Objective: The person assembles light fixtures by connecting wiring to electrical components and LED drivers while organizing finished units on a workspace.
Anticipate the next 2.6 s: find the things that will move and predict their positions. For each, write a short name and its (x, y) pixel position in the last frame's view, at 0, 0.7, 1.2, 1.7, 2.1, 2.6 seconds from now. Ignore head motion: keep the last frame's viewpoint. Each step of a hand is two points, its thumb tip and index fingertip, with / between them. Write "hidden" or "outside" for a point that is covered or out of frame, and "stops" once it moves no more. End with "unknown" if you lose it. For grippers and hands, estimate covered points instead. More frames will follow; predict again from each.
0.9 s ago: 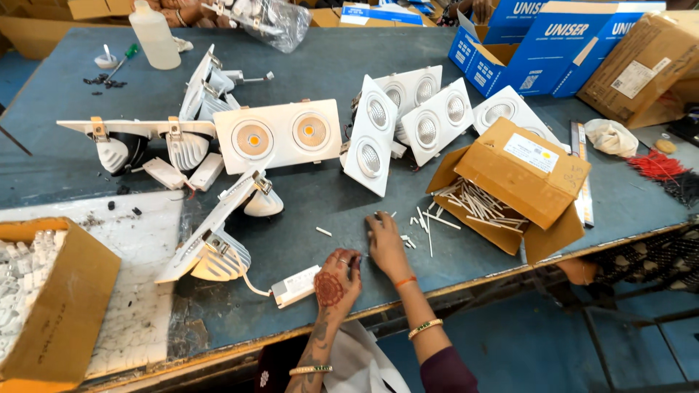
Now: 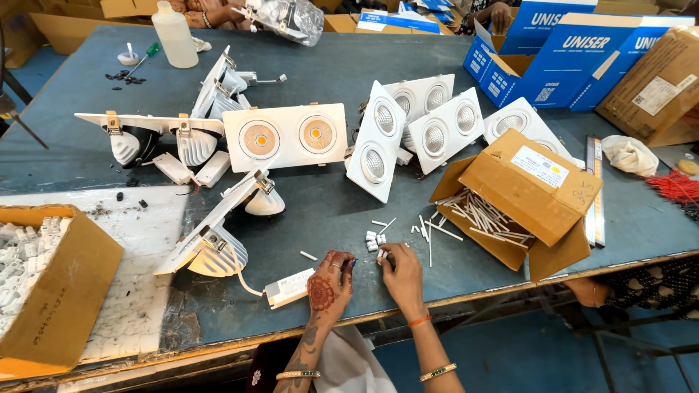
small white wire connector: (383, 254) (364, 259) (370, 254) (364, 256) (361, 259) (358, 259)
right hand: (381, 258)/(383, 248) (365, 262)/(363, 252) (367, 260)/(367, 249) (364, 262)/(363, 251) (359, 265)/(359, 254) (355, 264)/(355, 254)

